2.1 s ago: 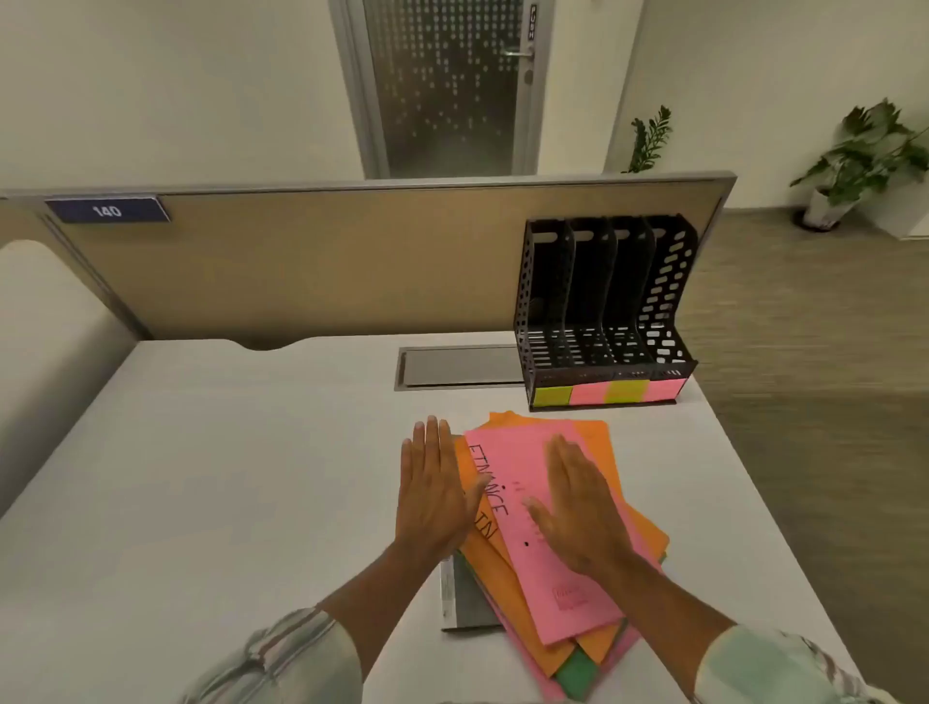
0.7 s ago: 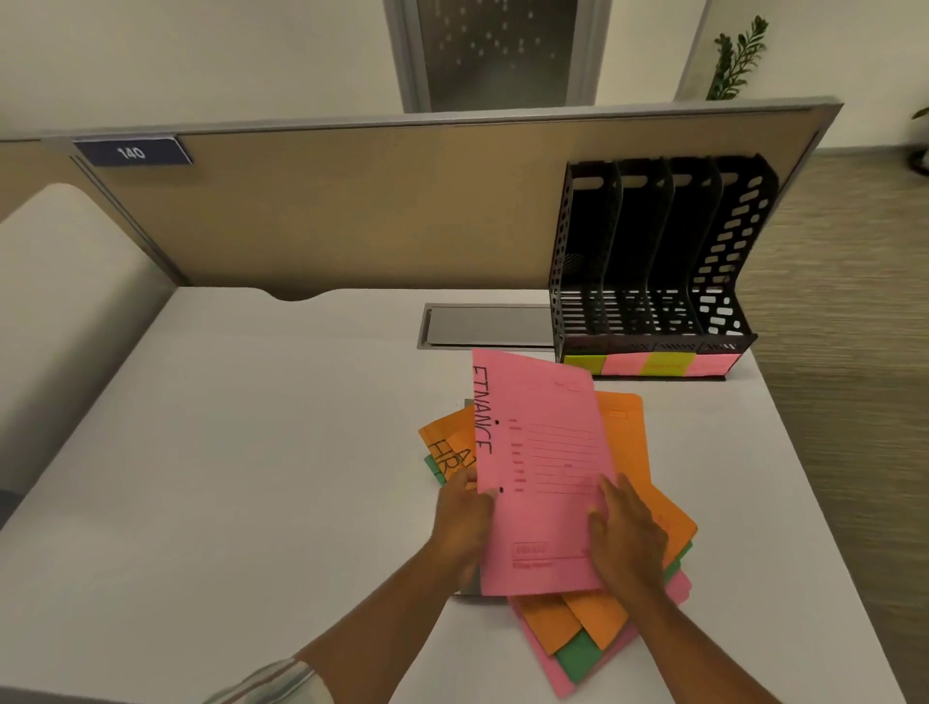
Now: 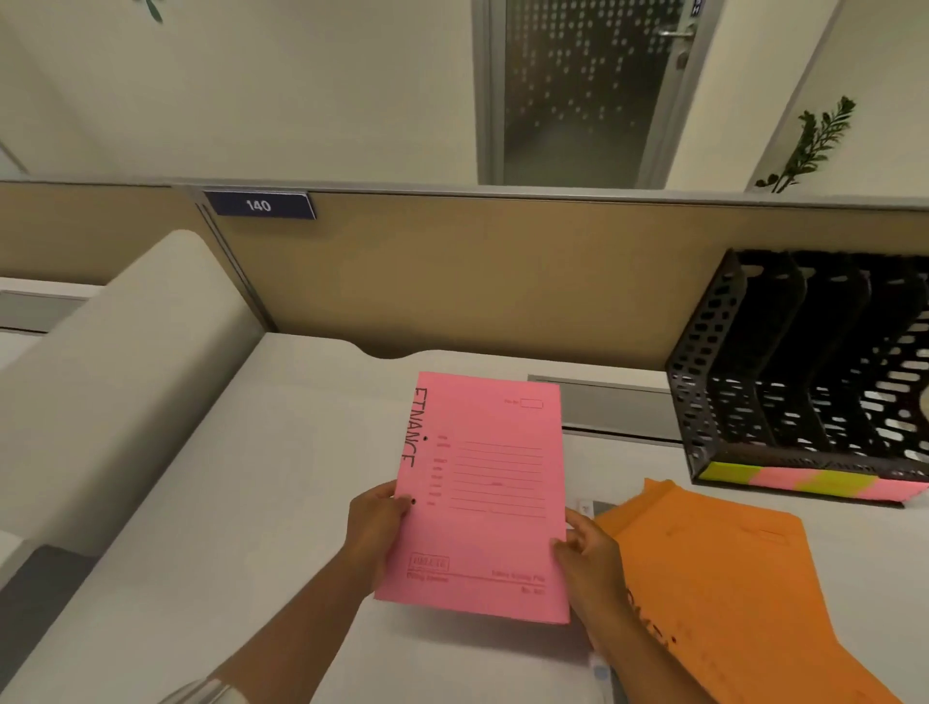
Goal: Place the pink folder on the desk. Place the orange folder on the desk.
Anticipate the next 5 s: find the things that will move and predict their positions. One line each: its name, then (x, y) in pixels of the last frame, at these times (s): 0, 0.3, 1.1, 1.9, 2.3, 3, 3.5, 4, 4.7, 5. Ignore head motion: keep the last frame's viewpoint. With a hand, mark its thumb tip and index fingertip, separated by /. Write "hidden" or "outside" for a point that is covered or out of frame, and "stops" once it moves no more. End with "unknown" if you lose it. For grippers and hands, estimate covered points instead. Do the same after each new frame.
pink FINANCE folder: (482, 494) (440, 434) (410, 421) (400, 417) stops
orange ADMIN folder: (733, 602) (733, 602) (733, 602) (733, 602) (733, 602) (733, 602) (695, 609) (614, 575) (513, 394) (511, 400)
left hand: (402, 509)/(426, 487) (370, 456)/(393, 443) (354, 431)/(353, 422) (437, 500)/(410, 454) (514, 547)/(485, 495) (643, 661)/(595, 583) (690, 616)/(653, 601) (581, 571)/(606, 573) (444, 389)/(464, 366) (449, 394)/(472, 370)
right hand: (554, 540)/(543, 509) (498, 471)/(495, 452) (448, 454)/(449, 454) (456, 505)/(480, 459) (547, 559)/(585, 510) outside/(702, 640) (682, 662)/(684, 602) (662, 605)/(680, 557) (583, 443)/(578, 432) (582, 443)/(576, 436)

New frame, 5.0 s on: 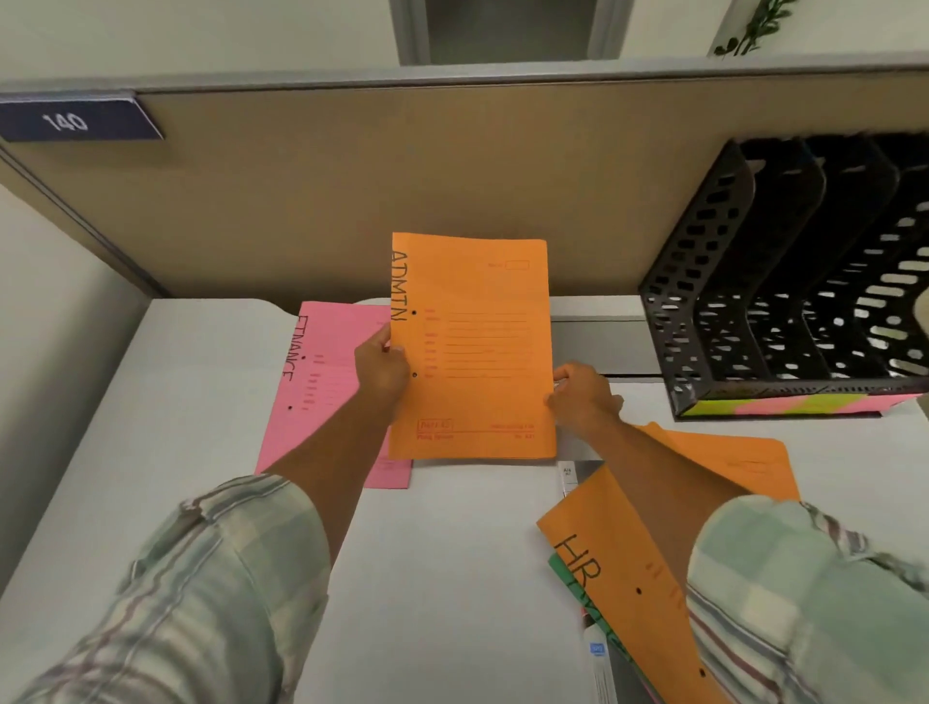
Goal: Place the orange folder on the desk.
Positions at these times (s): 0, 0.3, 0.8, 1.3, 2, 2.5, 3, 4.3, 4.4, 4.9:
orange ADMIN folder: (472, 348) (479, 376) (496, 390) stops
orange HR folder: (631, 581) (631, 581) (631, 581) (631, 581) (631, 581) (631, 581) (631, 581) (657, 553) (642, 554) (490, 574)
left hand: (396, 361)/(421, 331) (414, 371)/(437, 355) (434, 391)/(431, 380) (447, 423)/(438, 395) (495, 429)/(463, 382) (559, 501)/(517, 440) (600, 581)/(545, 531) (628, 639)/(636, 605) (600, 631)/(608, 599) (376, 619)/(404, 590)
right hand: (559, 399)/(552, 393) (546, 411)/(554, 408) (567, 422)/(570, 414) (574, 427)/(571, 422) (541, 433)/(568, 386) (617, 511)/(644, 451) (698, 645)/(721, 576) (760, 603)/(783, 555) (759, 592)/(783, 549) (606, 627)/(595, 607)

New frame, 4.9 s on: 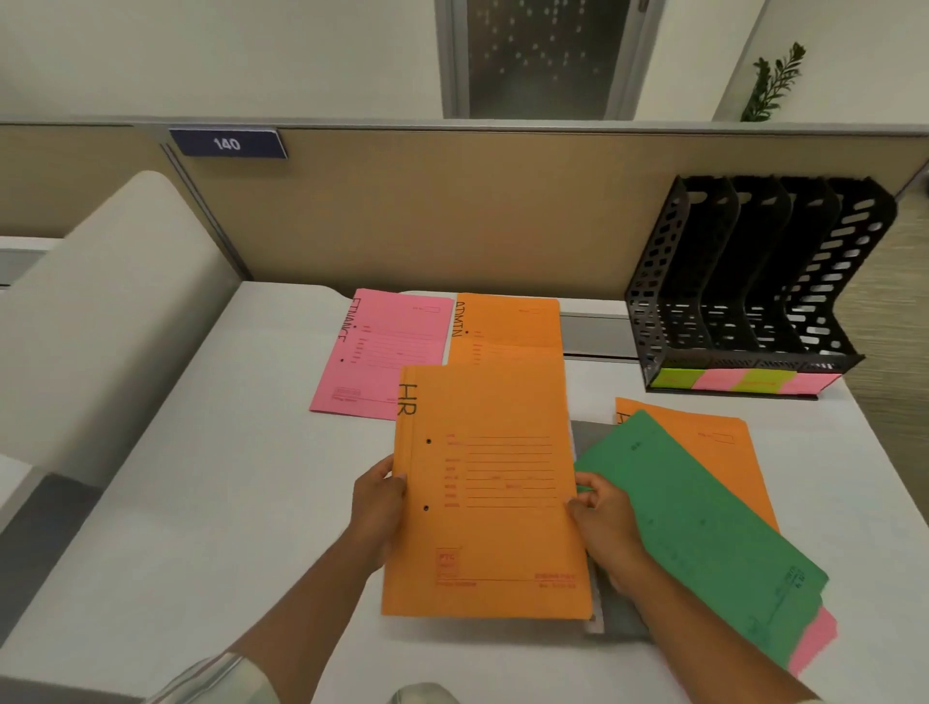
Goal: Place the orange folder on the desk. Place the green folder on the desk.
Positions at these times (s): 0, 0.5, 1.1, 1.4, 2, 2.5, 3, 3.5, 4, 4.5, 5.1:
orange HR folder: (486, 489) (378, 523) (363, 532) (367, 533) (321, 505) stops
green ADMIN folder: (697, 530) (697, 530) (697, 530) (697, 530) (697, 530) (697, 530) (697, 530) (692, 544) (663, 530) (567, 466) (512, 398)
left hand: (400, 478)/(422, 459) (287, 496)/(307, 501) (263, 491)/(272, 499) (274, 503)/(266, 493) (382, 499)/(354, 465) (529, 507)/(499, 473) (578, 525)/(558, 502) (647, 558)/(629, 516) (612, 534)/(616, 500) (493, 450)/(506, 430) (435, 378)/(451, 374)
right hand: (569, 501)/(561, 483) (433, 530)/(425, 512) (399, 535)/(394, 535) (386, 534)/(393, 532) (446, 520)/(465, 473) (570, 535)/(594, 488) (654, 577)/(673, 534) (665, 564)/(670, 532) (680, 537)/(694, 510) (667, 486)/(659, 486) (576, 438)/(572, 421)

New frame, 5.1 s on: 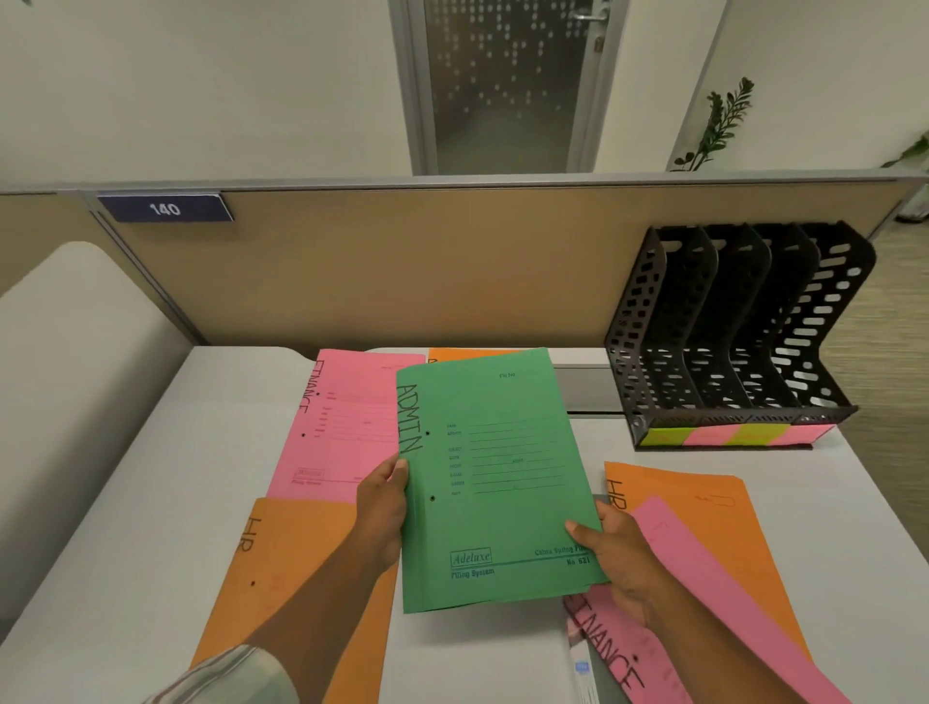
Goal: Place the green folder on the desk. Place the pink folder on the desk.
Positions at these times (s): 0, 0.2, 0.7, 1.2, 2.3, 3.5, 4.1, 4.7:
green ADMIN folder: (493, 476) (500, 444) (494, 418) stops
pink FINANCE folder: (690, 617) (690, 617) (690, 617) (690, 617) (690, 617) (695, 648) (687, 640) (576, 563)
left hand: (406, 464)/(424, 458) (419, 458)/(433, 451) (427, 457)/(426, 435) (422, 460)/(431, 444) (495, 508)/(468, 466) (632, 674)/(620, 654) (660, 696)/(658, 672) (497, 580)/(507, 561)
right hand: (567, 526)/(561, 504) (568, 492)/(562, 473) (554, 452)/(547, 438) (545, 455)/(552, 442) (550, 513)/(578, 471) (680, 684)/(683, 630) (708, 662)/(699, 613) (674, 603)/(664, 591)

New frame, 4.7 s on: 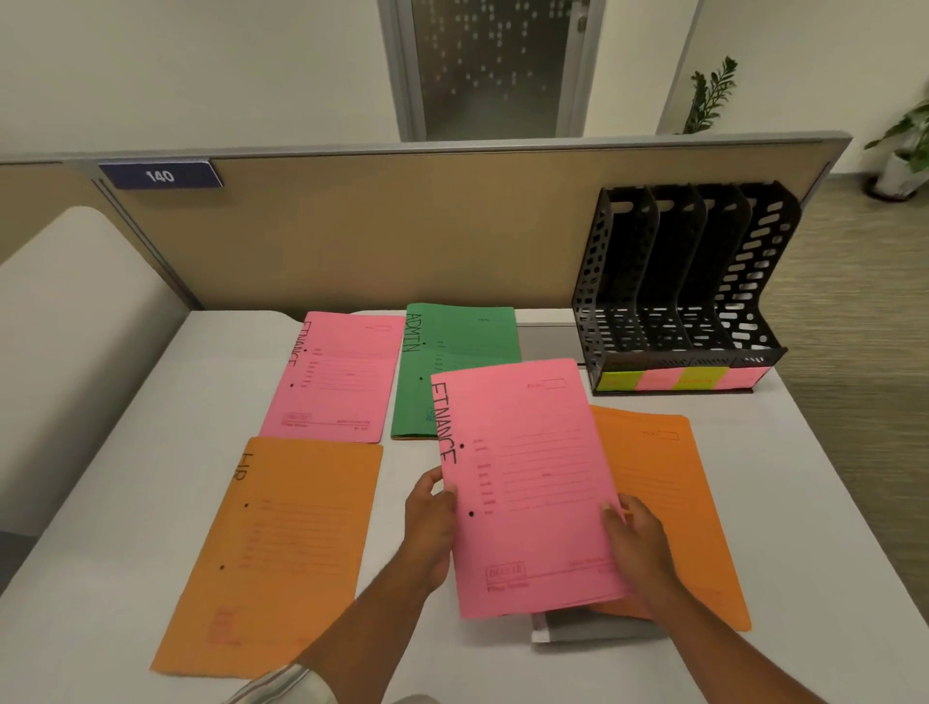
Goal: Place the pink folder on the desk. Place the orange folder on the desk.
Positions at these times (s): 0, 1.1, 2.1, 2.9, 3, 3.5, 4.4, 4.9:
pink FINANCE folder: (530, 486) (362, 381) (341, 375) (333, 371) stops
orange HR folder: (668, 501) (668, 501) (668, 501) (668, 501) (668, 501) (668, 501) (640, 508) (645, 504)
left hand: (451, 486)/(460, 471) (279, 411)/(293, 392) (271, 402)/(277, 390) (358, 440)/(333, 405) (372, 448)/(347, 413) (478, 501)/(452, 455) (586, 529)/(589, 525) (593, 537)/(608, 525)
right hand: (605, 506)/(599, 499) (387, 416)/(387, 401) (367, 428)/(369, 419) (393, 446)/(417, 408) (410, 453)/(436, 414) (519, 505)/(549, 463) (631, 574)/(649, 538) (649, 565)/(661, 538)

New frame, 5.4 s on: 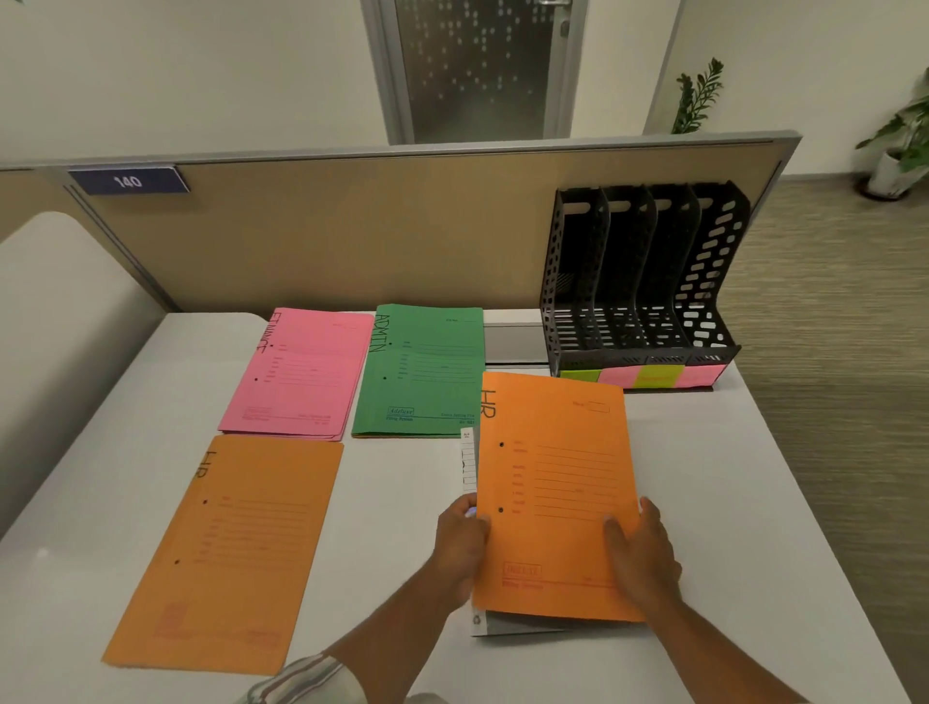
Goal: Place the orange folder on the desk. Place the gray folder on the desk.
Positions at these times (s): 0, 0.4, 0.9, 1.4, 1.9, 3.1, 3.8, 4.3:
orange HR folder: (557, 494) (475, 485) (354, 512) (267, 543) (257, 546) (236, 543) stops
gray folder: (501, 624) (501, 624) (501, 624) (501, 624) (501, 624) (501, 624) (539, 523) (525, 542)
left hand: (482, 524)/(501, 503) (394, 478)/(405, 483) (265, 492)/(271, 488) (178, 527)/(174, 521) (187, 541)/(172, 531) (395, 507)/(368, 477) (478, 523)/(470, 530) (455, 527)/(455, 538)
right hand: (609, 517)/(640, 503) (530, 507)/(526, 495) (391, 529)/(383, 519) (307, 553)/(298, 553) (285, 561)/(289, 562) (474, 523)/(496, 486) (594, 553)/(622, 545) (592, 550)/(601, 557)

